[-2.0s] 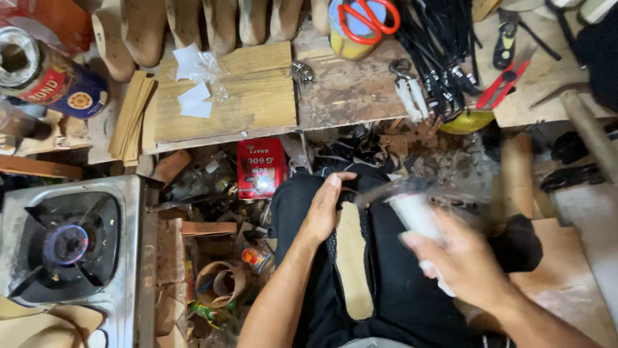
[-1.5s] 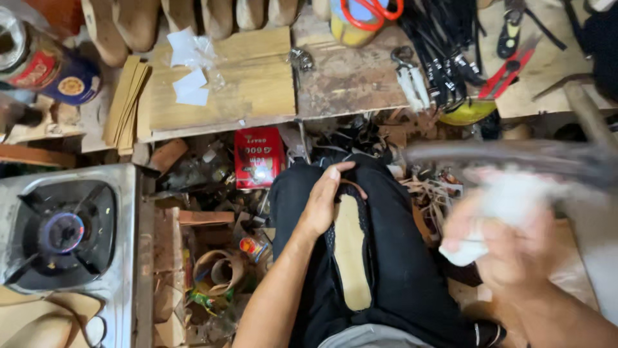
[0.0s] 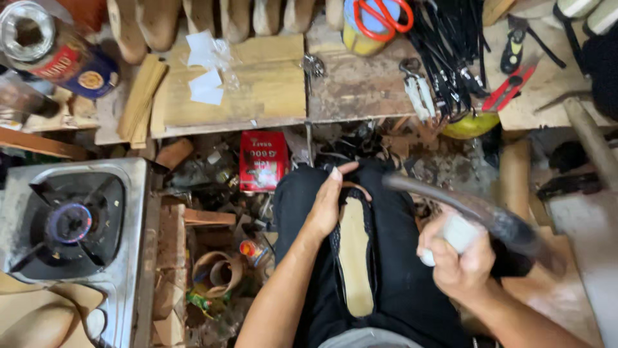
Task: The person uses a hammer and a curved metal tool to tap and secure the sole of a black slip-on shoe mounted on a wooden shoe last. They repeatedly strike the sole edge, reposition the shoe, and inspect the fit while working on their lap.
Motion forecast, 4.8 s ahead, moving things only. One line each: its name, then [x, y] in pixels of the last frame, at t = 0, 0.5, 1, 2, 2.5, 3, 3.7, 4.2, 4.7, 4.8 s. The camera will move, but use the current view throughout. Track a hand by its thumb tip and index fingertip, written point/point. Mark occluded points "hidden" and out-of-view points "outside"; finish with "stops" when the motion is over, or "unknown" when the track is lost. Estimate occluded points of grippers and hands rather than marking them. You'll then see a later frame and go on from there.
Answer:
black slip-on shoe on wooden last: [354, 253] [359, 274] [341, 272] [369, 236] [344, 260] [371, 268] [384, 269] [383, 265] [380, 264] [379, 263]
hammer with white wrapped handle: [464, 230] [457, 230] [417, 178] [390, 114] stops
left hand: [335, 171]/[357, 166] [344, 212]/[375, 237] [308, 210]/[344, 221] [299, 171]/[331, 152] [292, 184]/[321, 188] [367, 282]/[360, 217] [388, 268]/[380, 207] [392, 260]/[383, 202] [387, 254]/[379, 199] [386, 254]/[378, 201]
right hand: [418, 228]/[419, 216] [454, 252]/[441, 230] [410, 191]/[411, 169] [402, 277]/[387, 235] [394, 333]/[384, 294] [363, 266]/[367, 212] [402, 247]/[392, 231] [401, 220]/[404, 214] [397, 241]/[387, 213] [395, 237]/[386, 213]

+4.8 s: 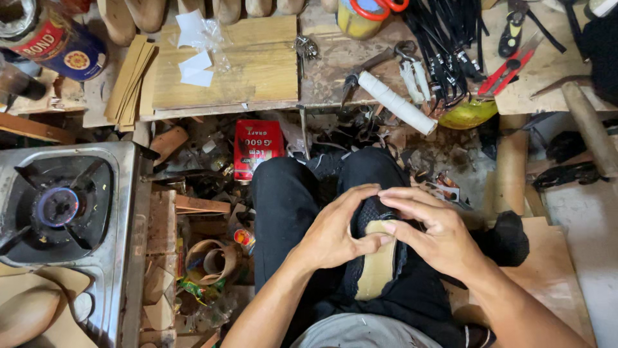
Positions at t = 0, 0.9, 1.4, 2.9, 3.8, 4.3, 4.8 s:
black slip-on shoe on wooden last: [376, 251] [373, 256] [384, 325] [365, 246] [370, 251] [329, 199] [333, 196]
metal pincers with white wrapped handles: [412, 73] [412, 73] [412, 73] [409, 222] [395, 231] [388, 233] [346, 230]
left hand: [383, 242]/[376, 189] [380, 264]/[365, 200] outside/[361, 279] [366, 220]/[349, 178] [377, 224]/[362, 181] [311, 226]/[299, 205] [314, 231]/[320, 201]
right hand: [393, 225]/[384, 201] [382, 258]/[386, 216] outside/[398, 294] [419, 235]/[424, 236] [389, 233]/[386, 222] [383, 247]/[383, 242] [348, 241]/[345, 217]

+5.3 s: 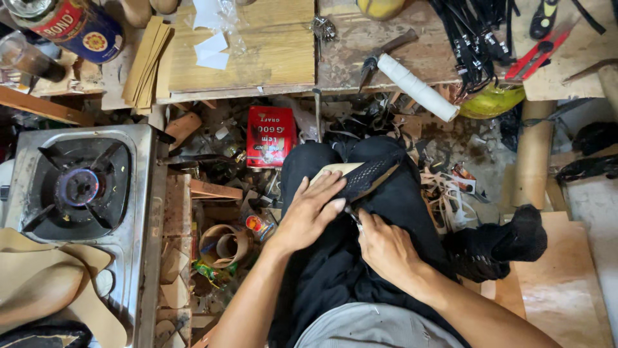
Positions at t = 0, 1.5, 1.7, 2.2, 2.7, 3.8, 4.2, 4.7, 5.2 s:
black slip-on shoe on wooden last: [357, 180] [365, 174] [367, 176] [360, 176] [353, 172] [350, 168] [345, 181] [351, 180] [355, 176]
metal pincers with white wrapped handles: [355, 218] [383, 194] [395, 192] [385, 185] [362, 198] [423, 204] [363, 227] [369, 214] [364, 210]
left hand: [340, 208]/[342, 180] [353, 187]/[353, 153] [355, 188]/[354, 155] [328, 206]/[327, 172] [309, 202]/[313, 179] [322, 189]/[306, 154] [333, 205]/[325, 179] [339, 204]/[338, 183] [347, 195]/[345, 173]
right hand: [365, 232]/[364, 213] [377, 206]/[384, 206] [387, 200]/[388, 195] [379, 191]/[387, 195] [358, 207]/[364, 207] [413, 207]/[406, 193] [360, 231]/[357, 228] [368, 225]/[364, 204] [370, 223]/[371, 217]

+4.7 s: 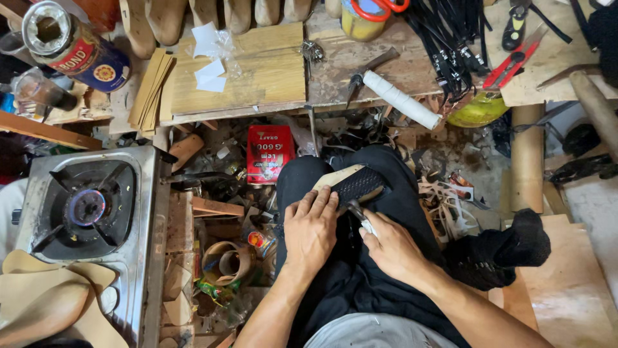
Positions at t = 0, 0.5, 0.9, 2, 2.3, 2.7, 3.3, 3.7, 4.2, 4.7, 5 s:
metal pincers with white wrapped handles: [364, 220] [359, 219] [378, 219] [377, 201] [371, 203] [340, 244] [350, 234] [346, 228] [368, 226] [362, 212] [367, 208]
left hand: [336, 213]/[334, 192] [343, 204]/[340, 183] [347, 201]/[347, 179] [344, 195]/[346, 171] [342, 197]/[339, 173] [303, 218]/[301, 199] [312, 226]/[309, 204] [323, 215]/[317, 192] [324, 208]/[324, 185] [319, 210]/[323, 184] [320, 216]/[324, 183]
right hand: [365, 233]/[360, 213] [368, 231]/[369, 225] [378, 223]/[367, 215] [377, 211]/[386, 213] [371, 211]/[379, 214] [347, 250]/[335, 244] [349, 243]/[344, 227] [359, 240]/[360, 233] [359, 231]/[361, 221] [359, 218]/[367, 218] [364, 216]/[373, 218]

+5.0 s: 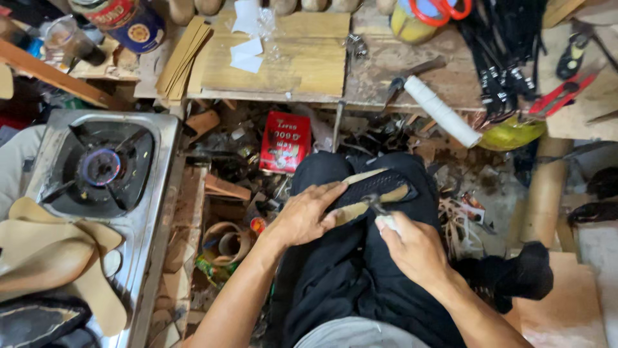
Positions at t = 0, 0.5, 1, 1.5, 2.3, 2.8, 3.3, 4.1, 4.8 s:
black slip-on shoe on wooden last: [365, 193] [361, 193] [363, 188] [386, 236] [379, 248] [366, 242] [358, 237] [376, 248] [375, 251]
metal pincers with white wrapped handles: [383, 217] [363, 221] [375, 246] [425, 252] [409, 213] [406, 96] [379, 32] [410, 227] [398, 222]
left hand: [335, 216]/[344, 184] [330, 224]/[341, 183] [355, 211]/[350, 180] [401, 209]/[392, 163] [391, 217]/[382, 179] [369, 206]/[357, 175] [361, 206]/[349, 172] [385, 223]/[374, 185] [382, 229]/[372, 188]
right hand: [379, 224]/[388, 227] [362, 228]/[371, 229] [368, 248]/[373, 249] [419, 256]/[411, 239] [429, 230]/[413, 193] [403, 128]/[402, 99] [385, 32]/[383, 20] [411, 231]/[403, 233] [399, 235]/[404, 233]

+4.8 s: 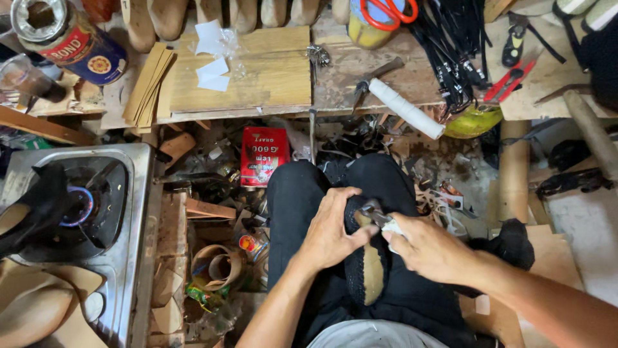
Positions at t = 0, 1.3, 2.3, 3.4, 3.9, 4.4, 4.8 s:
metal pincers with white wrapped handles: [384, 221] [375, 245] [397, 226] [386, 226] [381, 231] [379, 227] [374, 228]
left hand: [369, 230]/[355, 192] [339, 194]/[352, 198] [372, 220]/[366, 184] [369, 215]/[374, 193] [366, 229]/[372, 200] [363, 228]/[365, 198] [342, 190]/[356, 195]
right hand: [387, 234]/[391, 231] [376, 254]/[378, 260] [399, 241]/[392, 214] [391, 243]/[392, 212] [383, 240]/[391, 236] [380, 236]/[389, 235] [379, 243]/[390, 245]

